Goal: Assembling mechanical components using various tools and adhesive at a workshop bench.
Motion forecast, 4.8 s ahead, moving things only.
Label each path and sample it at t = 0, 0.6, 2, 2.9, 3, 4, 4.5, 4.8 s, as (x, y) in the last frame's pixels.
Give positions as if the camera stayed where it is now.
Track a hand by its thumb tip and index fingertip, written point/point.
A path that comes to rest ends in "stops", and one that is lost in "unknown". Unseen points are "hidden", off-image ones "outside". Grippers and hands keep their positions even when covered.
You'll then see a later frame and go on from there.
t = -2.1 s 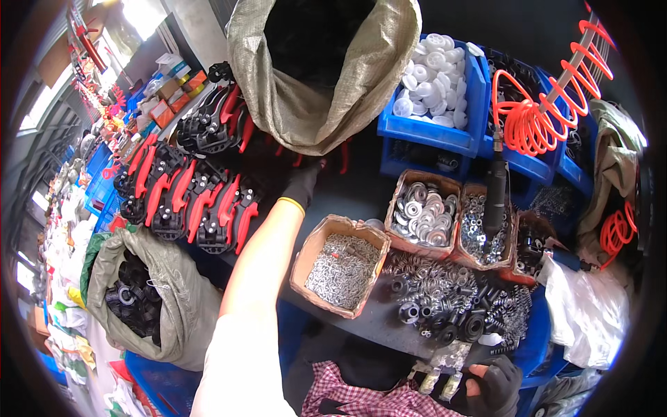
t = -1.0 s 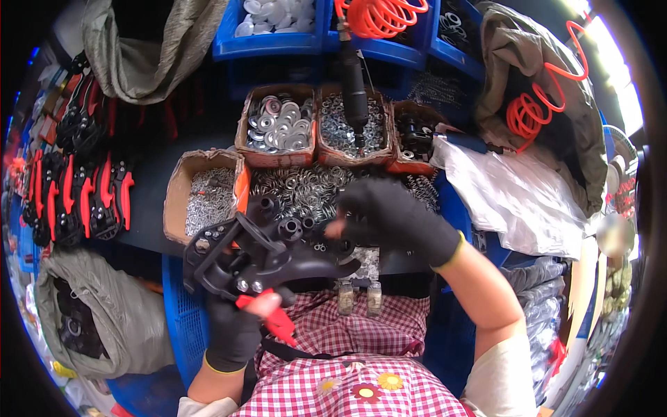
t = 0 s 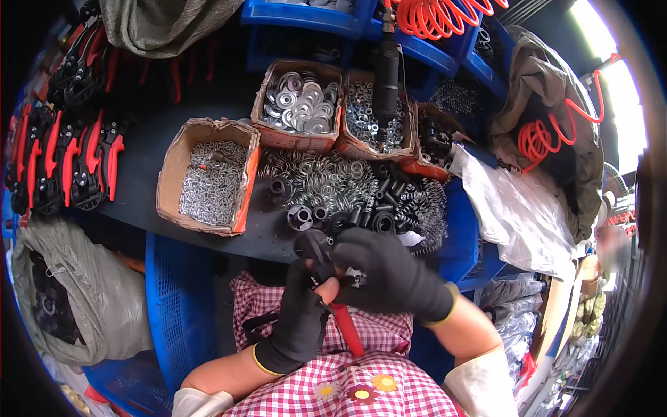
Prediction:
black caulking gun handle with red trigger: (325, 276) (341, 239) (345, 220) (336, 239) (334, 238) (305, 242) (306, 248) (323, 251)
steel coil spring: hidden hidden (380, 227) (386, 247) (386, 247) (369, 249) (343, 268) (357, 280)
left hand: (335, 279)/(332, 258) (358, 247)/(340, 216) (384, 234)/(344, 187) (383, 261)/(334, 200) (382, 260)/(335, 201) (349, 259)/(313, 207) (337, 261)/(313, 216) (357, 271)/(324, 225)
right hand: (339, 270)/(347, 252) (389, 171)/(391, 167) (400, 222)/(400, 223) (398, 247)/(406, 245) (397, 247)/(406, 244) (401, 246)/(393, 256) (376, 221)/(382, 202) (361, 289)/(371, 268)

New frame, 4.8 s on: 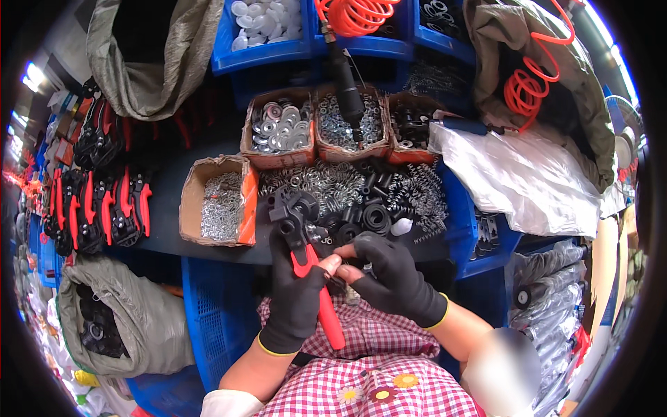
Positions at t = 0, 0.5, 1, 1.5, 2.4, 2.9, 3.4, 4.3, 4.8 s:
black caulking gun handle with red trigger: (302, 245) (356, 292) (440, 289) (446, 287) (435, 302) (490, 315) (485, 198) (280, 137) (264, 144)
silver metal release plate: hidden hidden hidden (499, 300) (462, 320) (511, 347) (542, 186) hidden hidden
long steel rod: hidden hidden hidden hidden hidden (598, 234) (517, 281) (353, 255) (342, 258)
left hand: (334, 259)/(304, 223) (379, 309)/(378, 286) (473, 309)/(468, 283) (480, 288)/(475, 270) (467, 329)/(460, 289) (495, 362)/(525, 321) (540, 206)/(532, 189) (295, 161)/(292, 108) (273, 173)/(260, 115)
right hand: (339, 275)/(342, 253) (405, 322)/(433, 288) (466, 233)/(470, 227) (506, 298)/(497, 304) (589, 209)/(591, 208) (600, 247)/(602, 244) (516, 375)/(522, 364) (422, 114)/(418, 109) (419, 95)/(416, 91)

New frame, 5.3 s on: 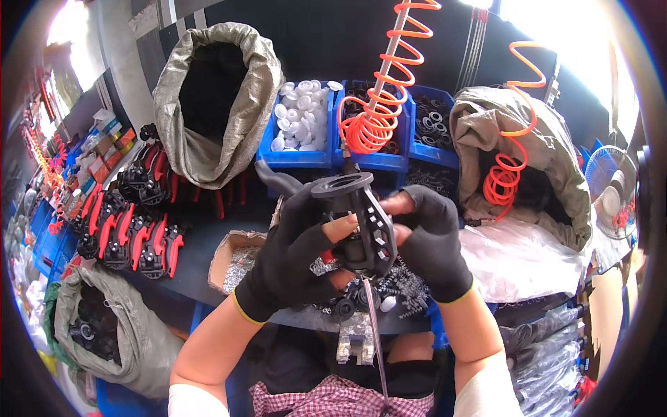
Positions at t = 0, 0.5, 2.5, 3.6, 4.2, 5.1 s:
black caulking gun handle with red trigger: (349, 227) (379, 229) (343, 351) stops
long steel rod: (376, 336) (393, 343) (357, 353) stops
black round cup cap: hidden hidden hidden (104, 334) (358, 351) (353, 340)
black threaded flanged plug: hidden hidden hidden (118, 303) (185, 318) (354, 315)
left hand: (357, 272)/(356, 216) (381, 283)/(380, 214) (105, 294)/(97, 281) (122, 320)/(115, 307) (364, 367)/(357, 334) (363, 329)/(352, 298)
right hand: (383, 233)/(373, 210) (420, 239)/(403, 222) (407, 265)/(411, 254) (361, 326)/(366, 321) (386, 314)/(399, 302) (386, 303)/(378, 295)

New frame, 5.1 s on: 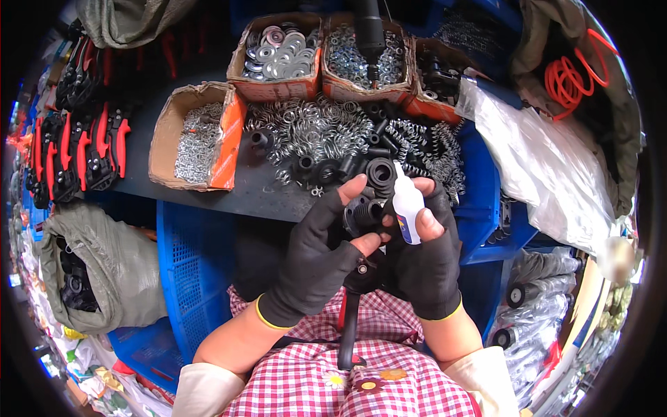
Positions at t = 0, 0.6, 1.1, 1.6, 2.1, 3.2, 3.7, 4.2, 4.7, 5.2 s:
black threaded flanged plug: (364, 216) (363, 227) (363, 224) (367, 229) (364, 229) (366, 273) (367, 272) (369, 270) (366, 269) hidden
small white glue bottle: (407, 206) (430, 256) (435, 263) (436, 270) (445, 243) (412, 184) stops
pneumatic ratchet wrench: hidden hidden hidden hidden hidden (467, 85) (529, 91) (544, 97) (404, 310) (390, 291)
orange coiled air hose: (567, 81) (567, 81) (567, 81) (567, 81) (567, 81) (567, 81) hidden hidden hidden (565, 307)
left hand: (378, 244)/(362, 183) (380, 252)/(339, 211) (381, 245)/(351, 208) (326, 205)/(391, 240) (327, 208)/(387, 249) (364, 289)/(370, 263) (368, 284)/(371, 259) (369, 281)/(369, 253) (375, 293)/(367, 250) (382, 292)/(362, 238)
right hand: (426, 209)/(407, 185) (414, 254)/(437, 234) (415, 265)/(449, 239) (409, 272)/(462, 231) (438, 255)/(466, 233) (468, 89)/(467, 78) (556, 149)/(543, 89) (579, 149)/(551, 89) (438, 363)/(445, 314) (412, 323)/(412, 292)

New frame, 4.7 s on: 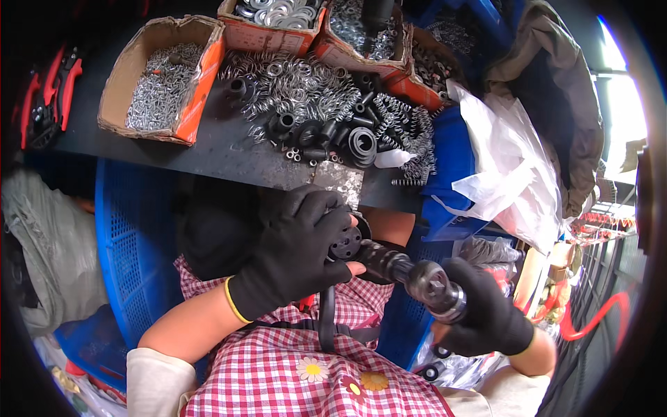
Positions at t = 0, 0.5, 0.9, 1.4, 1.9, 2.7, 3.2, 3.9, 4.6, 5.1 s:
long steel rod: hidden hidden hidden hidden hidden (341, 246) (320, 254) (384, 262) stops
black round cup cap: (347, 239) (350, 238) (351, 239) (350, 240) (348, 246) (345, 247) (346, 242) (334, 247) (354, 238) (354, 238)
pneumatic ratchet wrench: (419, 279) (384, 265) (381, 264) (382, 255) (377, 281) (475, 80) (465, 72) stops
orange coiled air hose: (594, 318) (539, 282) (527, 224) (538, 219) (548, 229) (589, 144) (550, 109) stops
left hand: (354, 268)/(350, 221) (363, 267)/(347, 208) (367, 265)/(346, 208) (371, 266)/(346, 209) (371, 266)/(347, 219) (341, 274)/(366, 227) (362, 256)/(347, 212) (323, 264)/(355, 232) outside outside
right hand: (433, 334)/(436, 286) (392, 299)/(390, 268) (398, 285)/(400, 258) (396, 283)/(396, 259) (393, 311)/(390, 280) (474, 105)/(481, 81) (321, 244)/(315, 236) (454, 258)/(436, 246) (379, 46)/(387, 45) (447, 220)/(441, 194)

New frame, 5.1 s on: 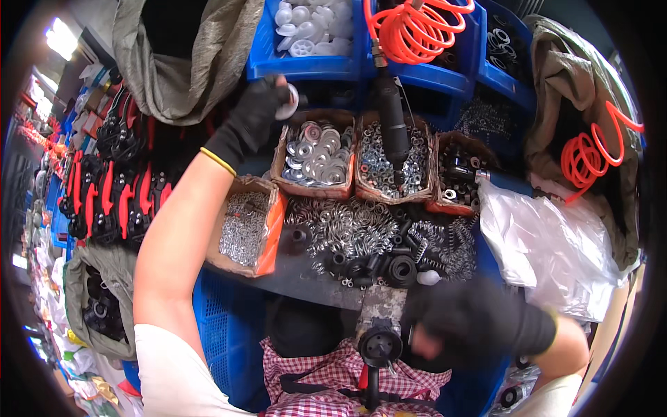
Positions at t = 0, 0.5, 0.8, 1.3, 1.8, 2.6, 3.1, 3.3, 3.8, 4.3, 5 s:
white plastic piston disc: (287, 101) (308, 194) (328, 272) (373, 320) (368, 326) (363, 326) (364, 328) (363, 328) (363, 331) (394, 370) (384, 371)
large metal washer: hidden hidden hidden (392, 303) (386, 309) (380, 310) (377, 310) (376, 310) (365, 305) hidden hidden
left hand: (292, 91)/(292, 87) (299, 147)/(298, 137) (354, 266)/(353, 254) (386, 308)/(387, 306) (380, 315)/(379, 311) (372, 317)/(370, 312) (369, 313)/(370, 308) (365, 318)/(367, 310) (359, 314)/(365, 305) (386, 378)/(391, 379) (387, 388)/(393, 349)
right hand: (424, 344)/(412, 330) (388, 384)/(392, 371) (385, 375)/(381, 360) (388, 368)/(393, 359) (411, 408)/(413, 375) (351, 388)/(365, 353) outside/(377, 377) (369, 414)/(375, 362) (381, 372)/(373, 354) (394, 176)/(384, 168) (402, 342)/(407, 333)

